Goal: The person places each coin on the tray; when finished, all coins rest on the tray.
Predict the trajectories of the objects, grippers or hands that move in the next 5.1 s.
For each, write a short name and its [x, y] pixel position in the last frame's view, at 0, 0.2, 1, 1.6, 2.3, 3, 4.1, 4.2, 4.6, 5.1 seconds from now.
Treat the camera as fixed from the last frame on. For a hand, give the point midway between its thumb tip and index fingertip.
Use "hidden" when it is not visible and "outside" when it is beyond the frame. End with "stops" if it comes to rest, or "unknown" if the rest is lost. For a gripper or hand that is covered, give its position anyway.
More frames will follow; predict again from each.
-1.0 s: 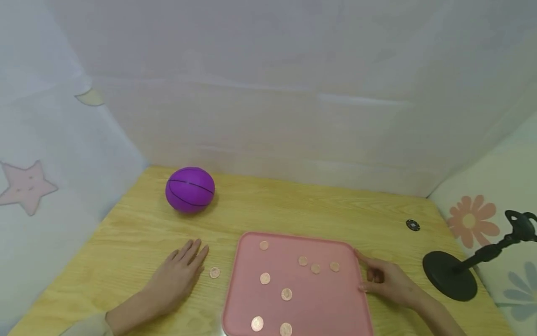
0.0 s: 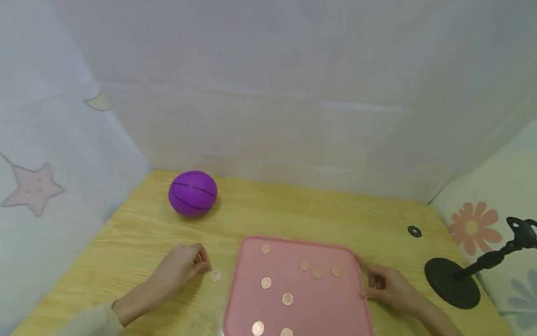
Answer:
small gold coin: [216, 275] [216, 275] [216, 275] [216, 275] [216, 275] hidden hidden hidden [352, 309] [349, 311]
left hand: [202, 264] [240, 281] [317, 315] [260, 251] [216, 291] [212, 294] [349, 313] [349, 313] [347, 310] [269, 271]

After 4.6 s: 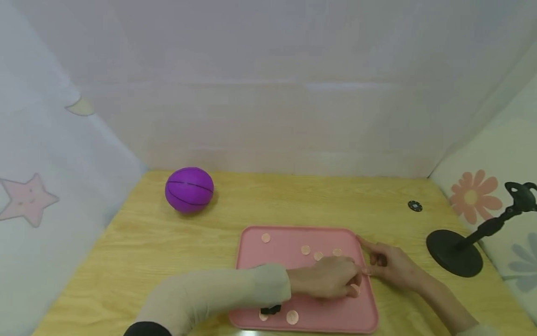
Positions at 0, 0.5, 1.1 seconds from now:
left hand: [350, 291] [270, 259] [225, 319]

